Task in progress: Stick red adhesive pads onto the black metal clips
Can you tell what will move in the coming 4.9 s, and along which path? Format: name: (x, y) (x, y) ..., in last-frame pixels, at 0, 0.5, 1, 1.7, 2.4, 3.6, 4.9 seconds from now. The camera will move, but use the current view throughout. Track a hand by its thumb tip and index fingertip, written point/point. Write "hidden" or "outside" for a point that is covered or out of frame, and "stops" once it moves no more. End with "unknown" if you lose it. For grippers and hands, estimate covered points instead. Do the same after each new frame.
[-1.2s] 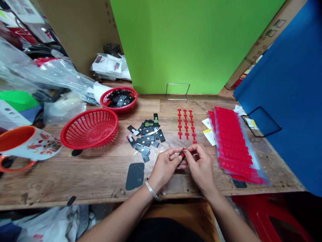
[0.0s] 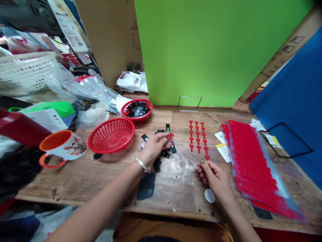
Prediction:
black metal clip: (145, 138) (145, 138) (158, 150) (182, 172) (185, 161) (197, 155) (194, 171)
red adhesive pad: (207, 157) (207, 157) (207, 157) (207, 157) (211, 156) (220, 158) (200, 172)
left hand: (170, 139)/(173, 136) (153, 120)/(153, 117) (148, 140)/(148, 140) (181, 173)/(182, 174) (189, 163)/(187, 165) (202, 152)/(199, 150) (202, 179)/(200, 171)
right hand: (202, 163)/(198, 168) (203, 170)/(200, 175) (203, 173)/(200, 179) (192, 180)/(186, 167) (212, 163)/(209, 157) (220, 159)/(221, 158) (200, 173)/(202, 172)

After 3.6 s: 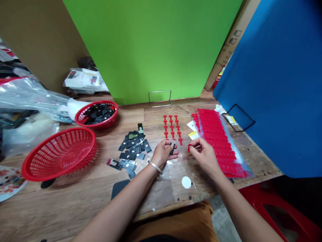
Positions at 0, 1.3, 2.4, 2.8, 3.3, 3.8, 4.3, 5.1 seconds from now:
black metal clip: (173, 149) (169, 167) (171, 167) (171, 166) (170, 167) stops
red adhesive pad: (189, 148) (174, 165) (173, 165) (173, 164) (173, 164) stops
left hand: (175, 146)/(172, 144) (175, 173)/(174, 165) (176, 169)/(174, 165) (175, 169)/(174, 165) (176, 169)/(175, 166) stops
right hand: (190, 148)/(191, 147) (173, 167)/(175, 165) (177, 163)/(177, 164) (175, 162)/(176, 164) (175, 162)/(176, 164) (174, 161)/(176, 163) (174, 161)/(180, 160) (174, 161)/(173, 163)

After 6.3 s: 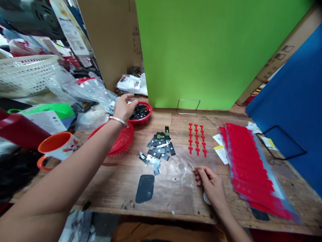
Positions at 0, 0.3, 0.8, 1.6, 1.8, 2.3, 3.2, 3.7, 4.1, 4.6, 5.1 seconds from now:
black metal clip: hidden hidden hidden (189, 169) (185, 167) (183, 168) (181, 169) (180, 168) (181, 155) (185, 147) (184, 148)
left hand: (139, 102)/(137, 98) (161, 140)/(161, 140) (161, 146)/(159, 143) (188, 172)/(187, 166) (188, 169)/(188, 175) (182, 170)/(183, 171) (179, 170)/(180, 171) (178, 170)/(179, 171) (186, 157)/(182, 157) (188, 146)/(184, 145) (187, 146)/(184, 145)
right hand: (200, 169)/(195, 169) (201, 170)/(197, 169) (199, 172)/(196, 172) (192, 172)/(195, 167) (190, 176)/(191, 170) (198, 169)/(192, 164) (187, 175)/(180, 165) (186, 174)/(179, 165) (196, 147)/(193, 148) (194, 148)/(191, 147) (198, 148)/(198, 149)

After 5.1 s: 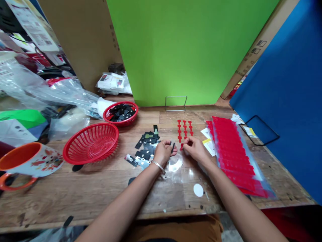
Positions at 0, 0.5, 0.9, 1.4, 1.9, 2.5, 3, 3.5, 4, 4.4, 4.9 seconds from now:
black metal clip: (173, 147) (177, 156) (178, 158) (178, 159) (178, 157) (179, 160) (179, 160) (180, 162) (146, 134) hidden hidden
red adhesive pad: (182, 147) (182, 156) (181, 159) (180, 159) (179, 158) (180, 158) (180, 159) (181, 158) (146, 131) hidden hidden
left hand: (175, 144)/(173, 144) (181, 163)/(178, 153) (181, 165)/(179, 157) (181, 165)/(180, 157) (183, 162)/(182, 157) (183, 162)/(183, 157) (184, 162)/(183, 158) (184, 164)/(184, 160) (148, 135)/(149, 131) (131, 119)/(131, 112) (135, 178)/(134, 162)
right hand: (186, 144)/(186, 145) (182, 157)/(186, 156) (182, 160)/(184, 158) (181, 160)/(183, 159) (181, 160)/(183, 159) (184, 156)/(185, 157) (183, 156)/(185, 158) (182, 158)/(183, 159) (191, 157)/(187, 158) (193, 160)/(189, 162) (192, 159)/(189, 162)

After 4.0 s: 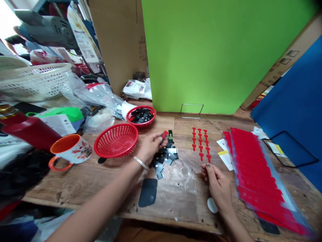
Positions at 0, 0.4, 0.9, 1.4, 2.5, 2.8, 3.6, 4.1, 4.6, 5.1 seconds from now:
black metal clip: hidden hidden hidden hidden (175, 135) (186, 152) (191, 155) (192, 152) stops
left hand: (166, 138)/(167, 135) (152, 122)/(152, 115) (150, 178)/(150, 162) (149, 177)/(149, 163) (174, 134)/(173, 135) (182, 153)/(184, 153) (193, 157)/(191, 156) (194, 152)/(193, 149) (194, 152)/(193, 150) (196, 157)/(195, 150)
right hand: (207, 167)/(202, 167) (209, 170)/(204, 171) (208, 169)/(204, 171) (206, 170)/(203, 171) (203, 169)/(199, 172) (201, 172)/(199, 162) (205, 153)/(203, 153) (204, 153)/(201, 156) (207, 154)/(207, 155) (206, 154)/(210, 154)

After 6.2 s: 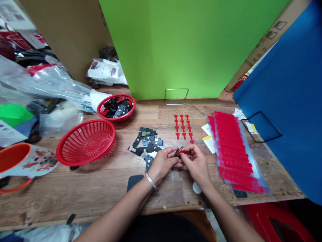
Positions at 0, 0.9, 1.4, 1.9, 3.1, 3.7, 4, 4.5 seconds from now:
left hand: (182, 159)/(182, 150) (182, 156)/(182, 151) (182, 157)/(183, 151) (182, 157)/(182, 152) (178, 157)/(179, 156) (117, 101)/(112, 93) (154, 148)/(154, 147) (157, 165)/(158, 162)
right hand: (182, 153)/(185, 152) (183, 155)/(182, 154) (184, 150)/(184, 152) (182, 150)/(184, 153) (179, 151)/(177, 155) (184, 152)/(180, 154) (176, 153)/(174, 153) (162, 143)/(161, 145)

